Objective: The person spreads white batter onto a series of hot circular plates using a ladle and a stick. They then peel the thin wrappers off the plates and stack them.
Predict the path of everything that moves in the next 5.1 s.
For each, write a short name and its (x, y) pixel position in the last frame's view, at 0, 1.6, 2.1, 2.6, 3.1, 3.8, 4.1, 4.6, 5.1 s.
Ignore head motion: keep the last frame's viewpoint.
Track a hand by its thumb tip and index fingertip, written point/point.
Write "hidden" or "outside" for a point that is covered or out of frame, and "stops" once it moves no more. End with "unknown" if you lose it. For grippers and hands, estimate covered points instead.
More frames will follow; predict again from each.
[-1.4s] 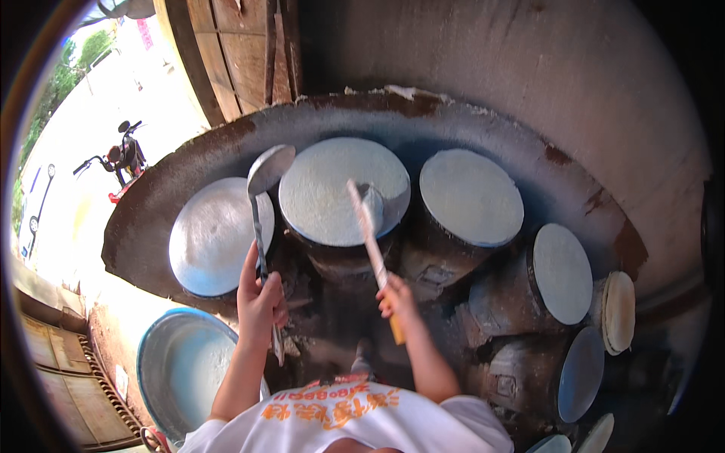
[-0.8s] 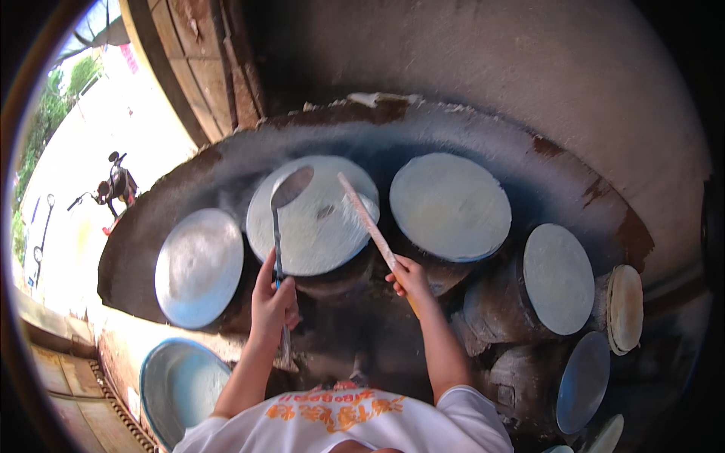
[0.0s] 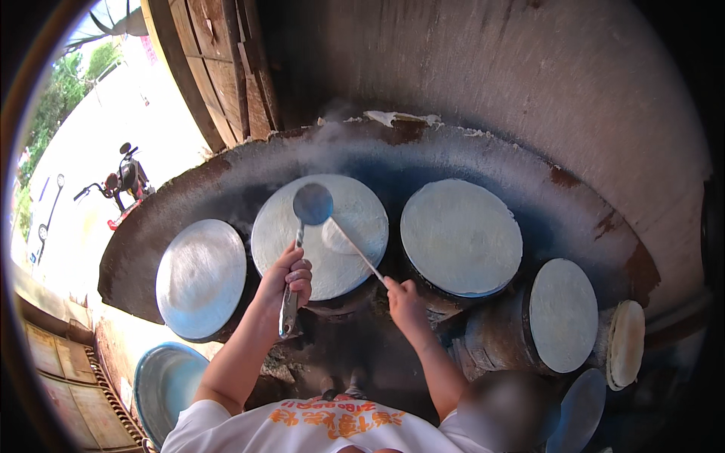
metal ladle: (299, 240) (199, 398) (176, 386) hidden (114, 426) (126, 404) (120, 354) (197, 275) (186, 254)
flat wooden spreading stick: (365, 258) (210, 375) (210, 395) (60, 373) (148, 405) (174, 402) (166, 342) (260, 289) (225, 253)
left hand: (298, 249)/(298, 240) (214, 402)/(206, 394) (181, 392)/(187, 404) unknown
right hand: (391, 295)/(388, 279) (235, 386)/(236, 379) (233, 410)/(227, 400) (80, 392)/(71, 378) (166, 416)/(162, 411) (191, 412)/(185, 408) (184, 367)/(178, 348) (265, 315)/(264, 297) (240, 278)/(236, 265)

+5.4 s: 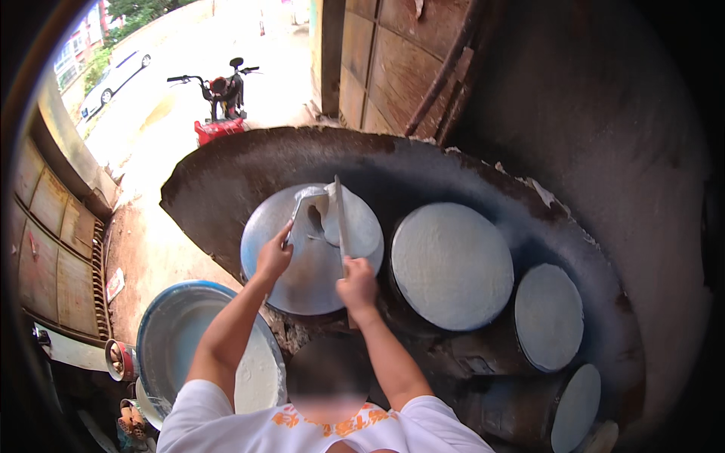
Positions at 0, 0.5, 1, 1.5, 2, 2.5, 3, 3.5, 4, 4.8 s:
metal ladle: (293, 217) (243, 244) (252, 249) (238, 244) (224, 260) (225, 304) (268, 316) (183, 325) (185, 333) (288, 282)
flat wooden spreading stick: (343, 243) (365, 237) (351, 223) (343, 211) (297, 217) (322, 261) (336, 287) (265, 298) (293, 324) (363, 274)
left hand: (289, 246)/(289, 220) (238, 263)/(243, 246) (254, 276)/(253, 253) (254, 270)/(240, 252) (249, 280)/(224, 266) (248, 333)/(226, 314) (288, 342)/(266, 322) (203, 360)/(187, 326) (202, 376)/(190, 341) (303, 324)/(286, 289)
right hand: (350, 278)/(348, 262) (366, 268)/(363, 254) (365, 257)/(359, 246) (363, 238)/(355, 229) (333, 231)/(326, 227) (378, 265)/(366, 262) (375, 302)/(363, 294) (266, 317)/(268, 311) (295, 335)/(295, 327) (377, 302)/(375, 291)

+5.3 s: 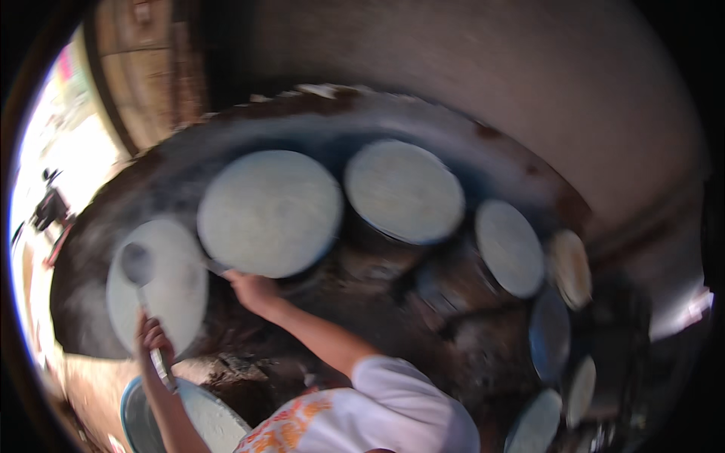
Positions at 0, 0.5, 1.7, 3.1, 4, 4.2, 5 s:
metal ladle: (145, 308) (176, 335) (572, 347) (550, 301) (544, 320) (532, 332) (526, 352)
flat wooden spreading stick: (217, 270) (224, 336) (541, 375) (556, 339) (555, 328) (544, 329) (543, 344)
left hand: (142, 310)/(142, 331) (184, 329)/(175, 326) (569, 344)/(563, 350) (544, 308)/(551, 301) (531, 335)/(539, 322) (520, 348)/(526, 334) (515, 367)/(522, 353)
right hand: (235, 279)/(230, 275) (234, 342)/(226, 340) (520, 391)/(528, 385) (541, 358)/(546, 352) (547, 354)/(550, 348) (541, 361)/(544, 354) (547, 367)/(549, 359)

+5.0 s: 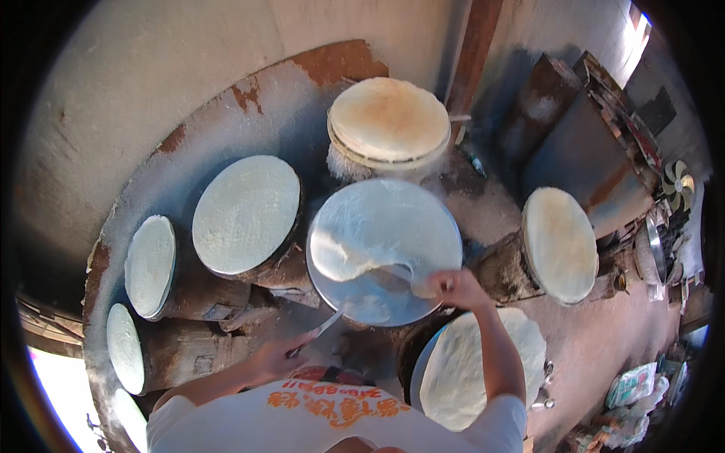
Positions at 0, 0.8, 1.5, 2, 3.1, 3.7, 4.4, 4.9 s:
metal ladle: (328, 323) (287, 295) (224, 235) (209, 237) (361, 277) (349, 267) (317, 314) (142, 451)
flat wooden spreading stick: (391, 270) (381, 298) (306, 256) (350, 307) (444, 326) (427, 305) (407, 297) (227, 369)
left hand: (307, 359)/(313, 333) (282, 340)/(280, 310) (220, 290)/(223, 249) (201, 282)/(207, 246) (334, 324)/(347, 283) (353, 269)/(355, 266) (313, 325)/(299, 341) outside
right hand: (436, 292)/(428, 280) (434, 335)/(425, 324) (298, 276)/(304, 272) (340, 328)/(347, 324) (422, 358)/(433, 348) (418, 351)/(427, 338) (395, 348)/(403, 337) (271, 394)/(265, 380)

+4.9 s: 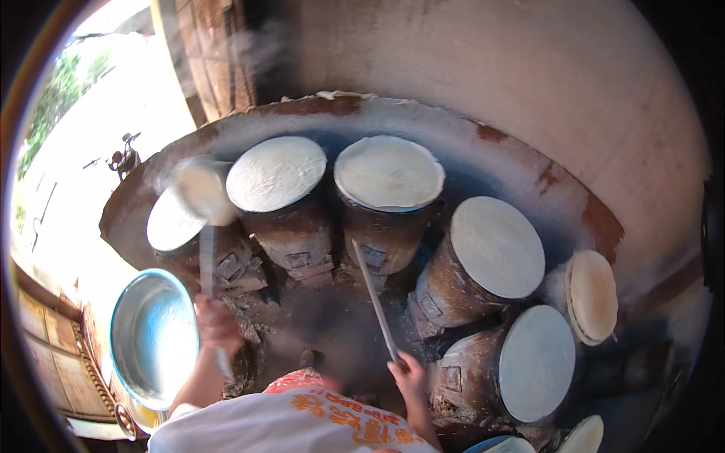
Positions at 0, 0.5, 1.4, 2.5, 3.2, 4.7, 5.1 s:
metal ladle: (208, 255) (180, 320) hidden hidden hidden hidden hidden
flat wooden spreading stick: (378, 311) (336, 236) (428, 135) (573, 213) (545, 228) (552, 324) (517, 365)
thin round wrapper: (389, 172) (389, 172) (389, 172) (482, 213) (488, 257) (497, 251) (513, 240)
left hand: (205, 297)/(203, 320) (188, 293)/(196, 294) (358, 71)/(372, 51) (456, 159)/(454, 162) (500, 204)/(498, 204) (466, 260)/(472, 258) (493, 228)/(495, 224)
right hand: (390, 365)/(396, 351) (344, 272)/(351, 261) (440, 171)/(448, 170) (533, 242)/(537, 250) (540, 268)/(544, 270) (549, 354)/(559, 347) (516, 400)/(527, 390)

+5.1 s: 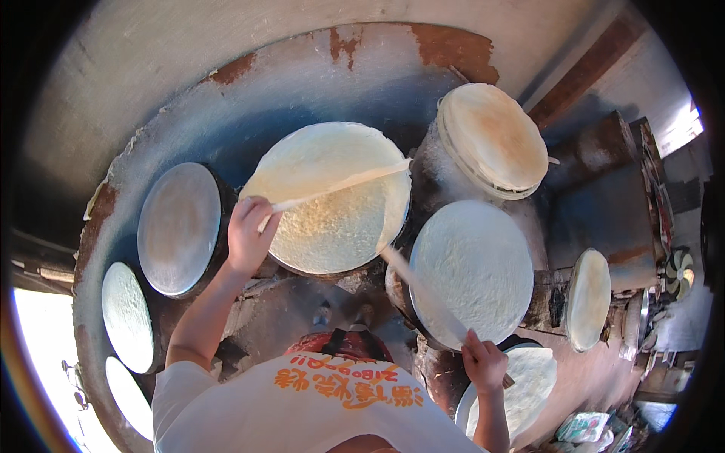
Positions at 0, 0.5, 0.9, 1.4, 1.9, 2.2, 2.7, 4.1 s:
flat wooden spreading stick: (442, 311) (367, 128) (489, 244) (584, 433) (559, 412) (557, 415) (542, 449) (526, 448)
thin round wrapper: (323, 187) (298, 212) (441, 345) (535, 437) (520, 414) (524, 416) (638, 352) (591, 310)
thin round wrapper: (521, 391) (521, 391) (521, 391) (521, 391) (521, 391) (558, 374) (635, 355) (583, 303)
left hand: (277, 219)/(272, 214) (281, 280)/(285, 277) (356, 277)/(361, 270) (486, 451)/(497, 449) (523, 344)/(529, 327) (526, 351)/(524, 343) (654, 333)/(653, 327) (565, 265)/(563, 259)
right hand: (467, 350)/(472, 335) (385, 204)/(396, 203) (428, 312)/(432, 299) (524, 448)/(532, 445) (519, 434)/(526, 424) (516, 433)/(523, 424) outside/(509, 452) (493, 448)/(490, 449)

